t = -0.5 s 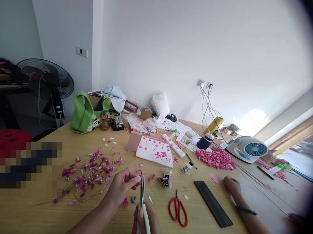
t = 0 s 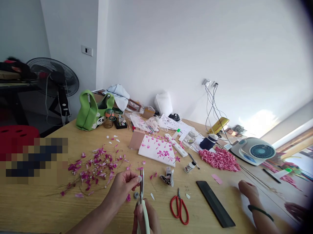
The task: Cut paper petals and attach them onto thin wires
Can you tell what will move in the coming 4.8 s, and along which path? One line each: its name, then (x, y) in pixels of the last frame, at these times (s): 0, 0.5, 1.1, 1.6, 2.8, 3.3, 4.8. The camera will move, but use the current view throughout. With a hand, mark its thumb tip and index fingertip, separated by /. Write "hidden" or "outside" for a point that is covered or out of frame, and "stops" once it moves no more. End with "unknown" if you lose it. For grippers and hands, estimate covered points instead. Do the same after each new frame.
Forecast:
white-handled scissors: (142, 202) (141, 204) (140, 202) (140, 202) (139, 205) (140, 208) (140, 216)
pink petal with white backing: (139, 179) (138, 181) (135, 181) (136, 181) (134, 183) (134, 184) (133, 192)
left hand: (142, 177)/(140, 183) (140, 179)/(137, 186) (137, 179)/(135, 186) (138, 180)/(136, 186) (138, 181)/(135, 188) (136, 183)/(135, 188) (135, 191)/(133, 194)
right hand: (232, 182)/(218, 189) (238, 173)/(231, 172) (253, 176)/(250, 184) (254, 176)/(252, 186) (251, 186)/(250, 188) (180, 202)/(174, 202) (137, 215)/(144, 231)

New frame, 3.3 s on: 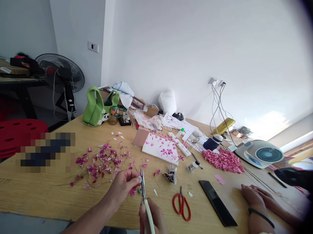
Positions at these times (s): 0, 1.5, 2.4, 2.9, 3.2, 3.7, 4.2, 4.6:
white-handled scissors: (145, 201) (147, 208) (147, 209) (146, 211) (146, 211) (147, 213) (147, 214) (156, 198)
pink petal with white backing: (140, 179) (139, 186) (138, 189) (135, 190) (135, 192) (135, 194) (135, 196) (134, 190)
left hand: (142, 178)/(140, 183) (142, 186)/(139, 189) (141, 188)/(138, 191) (140, 191)/(136, 194) (140, 192)/(137, 195) (140, 195)/(137, 196) (139, 196)/(137, 198) (137, 190)/(134, 193)
right hand: (185, 199)/(179, 198) (144, 208)/(150, 224) (144, 214)/(151, 224) (140, 218)/(149, 228) (139, 219)/(151, 230) (141, 223)/(151, 230) (139, 225)/(152, 227) (141, 202)/(146, 204)

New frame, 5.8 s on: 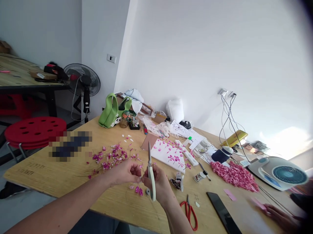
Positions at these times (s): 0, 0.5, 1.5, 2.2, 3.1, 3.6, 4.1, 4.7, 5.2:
white-handled scissors: (151, 170) (147, 167) (136, 194) hidden hidden (139, 199) (140, 199) (142, 199) (176, 215)
pink petal with white backing: (141, 178) (138, 174) (139, 169) (140, 174) (141, 174) (141, 175) (141, 175) (141, 174) (132, 173)
left hand: (143, 183)/(140, 178) (140, 177)/(143, 173) (141, 168)/(136, 164) (143, 172)/(139, 168) (142, 172)/(139, 169) (142, 174)/(139, 170) (142, 175)/(139, 171) (142, 171)/(138, 168) (134, 169)/(130, 164)
right hand: (142, 179)/(147, 175) (138, 175)/(146, 173) (171, 196)/(165, 189) unknown

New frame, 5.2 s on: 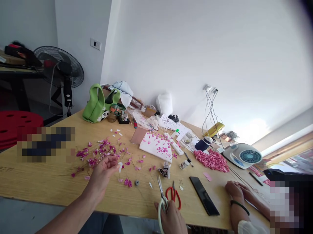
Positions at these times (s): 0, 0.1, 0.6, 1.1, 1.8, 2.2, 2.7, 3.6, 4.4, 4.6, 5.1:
white-handled scissors: (163, 201) (166, 200) (161, 191) stops
pink petal with white backing: (120, 167) (122, 170) (126, 178) (131, 185) (133, 185) (135, 184) (133, 188) (127, 190) (126, 187) (124, 187) (125, 190)
left hand: (122, 164)/(117, 159) (124, 167)/(120, 161) (128, 174)/(127, 168) (131, 182)/(133, 173) (135, 184)/(133, 183) (132, 186)/(131, 195) (127, 182)/(130, 190) (126, 188)/(123, 193) (120, 181)/(120, 193) (122, 184)/(117, 193) (118, 191)/(115, 200)
right hand: (159, 202)/(164, 210) (163, 203)/(167, 210) (162, 196)/(164, 199) (146, 187)/(143, 187) (137, 182)/(135, 186) (141, 181)/(139, 184) (140, 188)/(137, 190) (138, 196)/(136, 188) (130, 183)/(129, 191) (128, 183)/(127, 191) (128, 186)/(128, 195)

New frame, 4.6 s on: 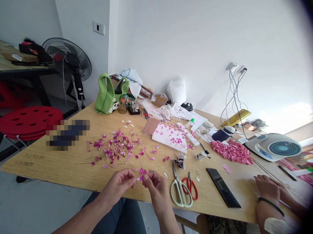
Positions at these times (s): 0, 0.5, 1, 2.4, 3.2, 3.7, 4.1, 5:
pink petal with white backing: (141, 178) (142, 181) (139, 185) (134, 177) (133, 176) (133, 176) (132, 176) hidden
pink petal with white backing: (145, 172) (145, 172) (145, 172) (145, 172) (141, 170) (142, 171) (148, 167) (153, 175)
left hand: (139, 176)/(135, 183) (136, 182)/(133, 189) (135, 185)/(134, 189) (128, 180)/(131, 181) (124, 176)/(131, 170) (125, 174)/(131, 170) (130, 172)/(135, 168) (151, 171)/(148, 177)
right hand: (144, 175)/(144, 181) (145, 178)/(145, 185) (143, 180)/(143, 188) (152, 182)/(150, 183) (147, 174)/(143, 178) (144, 171)/(140, 175) (151, 165)/(151, 170) (154, 172)/(154, 176)

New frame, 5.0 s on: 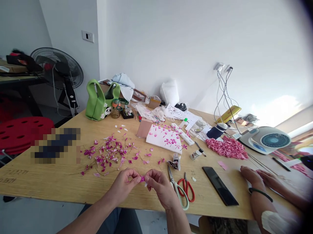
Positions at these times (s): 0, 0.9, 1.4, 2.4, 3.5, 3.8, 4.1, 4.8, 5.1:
pink petal with white backing: hidden hidden (130, 184) hidden hidden hidden hidden (134, 195) (134, 194)
pink petal with white backing: (143, 179) (147, 179) (145, 179) (142, 183) (141, 187) (141, 187) stops
left hand: (142, 176)/(140, 182) (145, 178)/(142, 180) (144, 178)/(143, 181) (143, 181)/(144, 181) (143, 187)/(144, 187) (141, 186)/(143, 187) (142, 183)/(141, 190) (144, 185)/(138, 190) (143, 185)/(138, 190)
right hand: (145, 176)/(146, 181) (148, 175)/(146, 177) (147, 177)/(145, 178) (143, 179)/(143, 181) (142, 182)/(145, 186) (142, 182)/(145, 185) (143, 181)/(145, 185) (144, 180)/(144, 183) (147, 179)/(142, 184)

